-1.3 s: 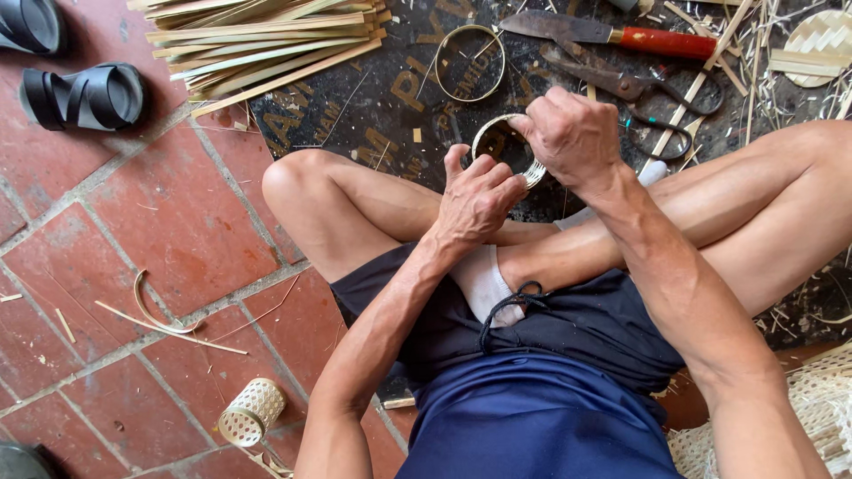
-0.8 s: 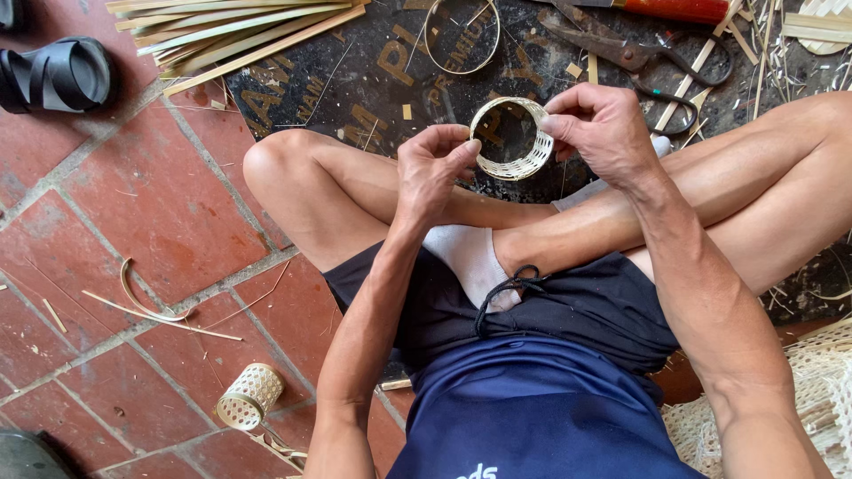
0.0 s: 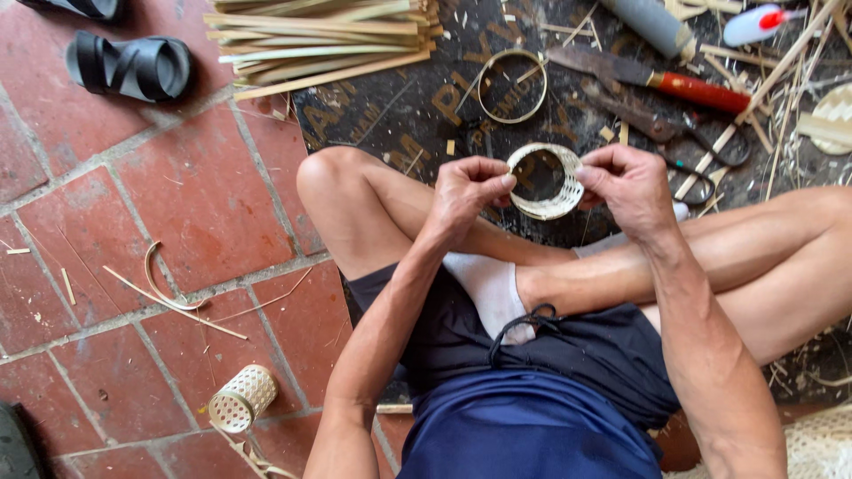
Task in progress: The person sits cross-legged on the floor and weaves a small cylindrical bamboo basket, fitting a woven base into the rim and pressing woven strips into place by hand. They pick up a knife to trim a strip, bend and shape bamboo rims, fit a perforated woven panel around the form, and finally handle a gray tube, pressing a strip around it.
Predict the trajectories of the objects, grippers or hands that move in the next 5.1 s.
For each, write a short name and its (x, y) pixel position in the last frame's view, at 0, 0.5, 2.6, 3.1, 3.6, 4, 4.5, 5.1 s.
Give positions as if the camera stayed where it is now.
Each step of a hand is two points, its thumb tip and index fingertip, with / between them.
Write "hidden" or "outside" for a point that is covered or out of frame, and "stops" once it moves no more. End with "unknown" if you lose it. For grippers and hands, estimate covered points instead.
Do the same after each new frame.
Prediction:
small woven bamboo basket ring: (545, 181) (545, 179) (566, 185) stops
gray plastic tube: (648, 21) (648, 21) (648, 21) outside (691, 104) (695, 211) (626, 168) (655, 291)
long thin bamboo strip: hidden hidden hidden outside (831, 198) (712, 254) (613, 190) (624, 277)
left hand: (511, 176)/(509, 172) (514, 176)/(513, 171) (360, 112)/(359, 102) outside (623, 134)/(646, 129) (596, 224)/(644, 247) (589, 173)/(605, 140) (613, 286)/(631, 250)
right hand: (580, 169)/(580, 165) (584, 169)/(584, 163) outside outside outside/(843, 194) outside (627, 239)/(630, 220) (646, 264)/(639, 256)

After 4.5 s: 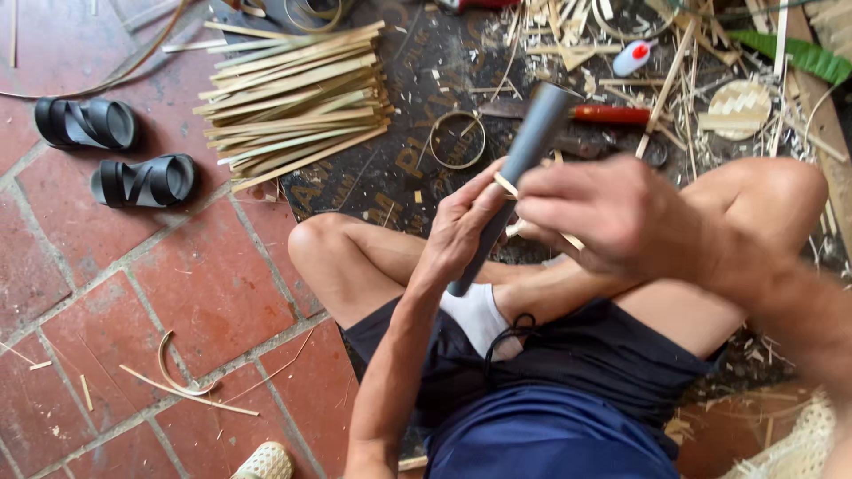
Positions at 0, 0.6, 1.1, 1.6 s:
gray plastic tube: (515, 176) (572, 272) (563, 237) (546, 278)
long thin bamboo strip: (522, 198) (558, 270) (557, 246) (542, 279)
left hand: (505, 190)/(518, 165) (552, 280)/(562, 248) (539, 251)/(551, 221) (526, 273)/(550, 287)
right hand: (531, 230)/(530, 214) (567, 253)/(564, 249) (582, 253)/(588, 196) (548, 268)/(546, 227)

